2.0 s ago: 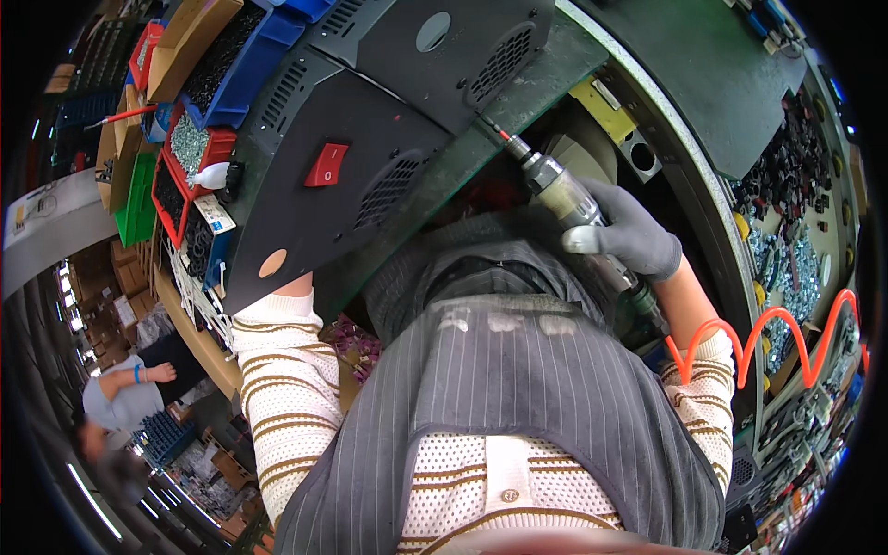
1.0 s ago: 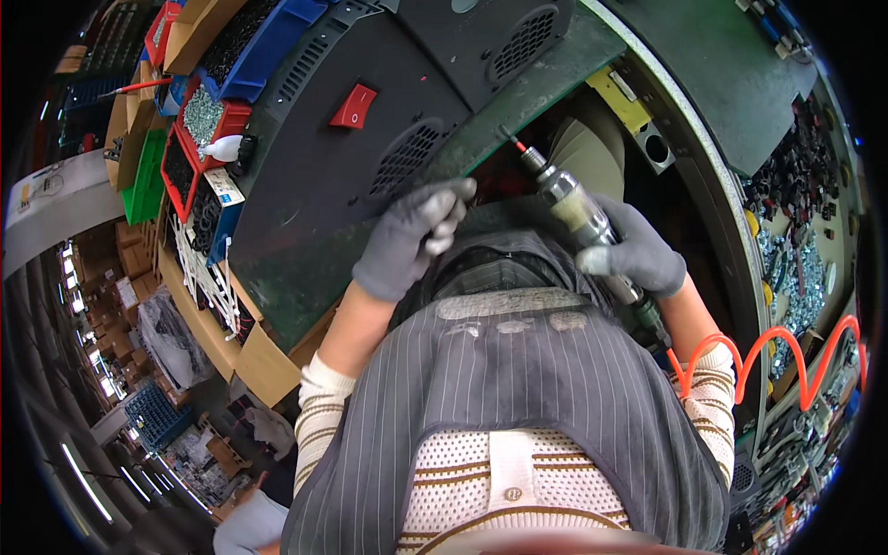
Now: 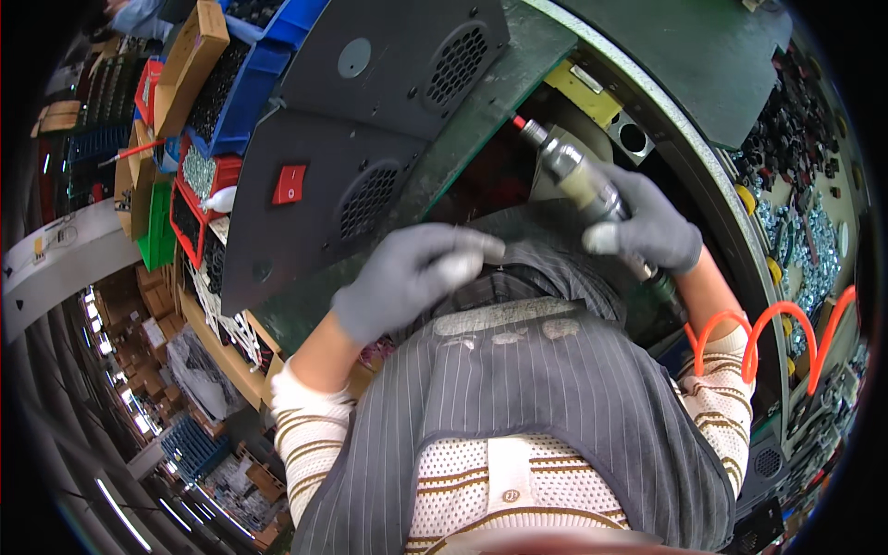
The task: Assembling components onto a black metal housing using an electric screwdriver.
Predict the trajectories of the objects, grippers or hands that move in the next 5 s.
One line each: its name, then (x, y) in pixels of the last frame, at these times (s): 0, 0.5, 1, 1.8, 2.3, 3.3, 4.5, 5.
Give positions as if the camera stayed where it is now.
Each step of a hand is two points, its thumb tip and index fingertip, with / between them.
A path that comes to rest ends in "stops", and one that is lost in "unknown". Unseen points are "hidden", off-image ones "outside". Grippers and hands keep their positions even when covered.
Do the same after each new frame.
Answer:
powered screwdriver with orange coiled hose: (583, 183) (591, 135) (595, 141) (666, 200) (669, 197) (668, 125) stops
small black screw: (497, 104) (497, 59) hidden hidden hidden hidden hidden hidden
black plastic cable gland: (242, 200) (242, 200) (242, 200) (242, 200) hidden hidden (266, 197) (317, 312)
left hand: (484, 260)/(498, 243) (376, 9)/(371, 2) outside/(277, 12) (206, 97)/(207, 82) (309, 93)/(322, 77) (274, 174)/(249, 156) (283, 185)/(282, 182) (346, 324)/(358, 291)
right hand: (588, 246)/(569, 182) (590, 175)/(574, 136) (605, 190)/(585, 148) (666, 239)/(666, 215) (649, 167)/(645, 181) (546, 239)/(537, 232) (406, 297)/(377, 266) (373, 314)/(343, 298)

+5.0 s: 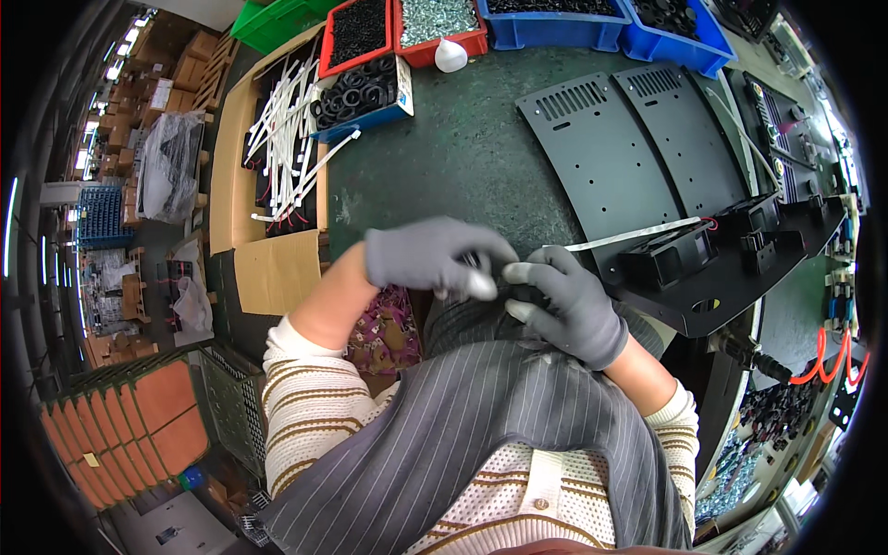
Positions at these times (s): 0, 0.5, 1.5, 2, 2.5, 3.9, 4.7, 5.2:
black plastic cable gland: (481, 262) (564, 316) (712, 296) (774, 284) (807, 256) (804, 263) hidden hidden
black plastic ring nut: hidden hidden (622, 189) (632, 187) (776, 212) hidden hidden hidden
left hand: (485, 293)/(503, 270) (369, 94)/(358, 87) (591, 126)/(584, 109) (629, 193)/(633, 183) (781, 217)/(783, 214) (762, 201)/(764, 181) (766, 122)/(773, 145) (728, 113)/(741, 114)
right hand: (519, 308)/(513, 272) (547, 328)/(545, 296) (637, 320)/(635, 297) (751, 287)/(772, 262) (778, 248)/(798, 242) (778, 248)/(781, 244) (780, 219)/(765, 233) (776, 220)/(771, 227)

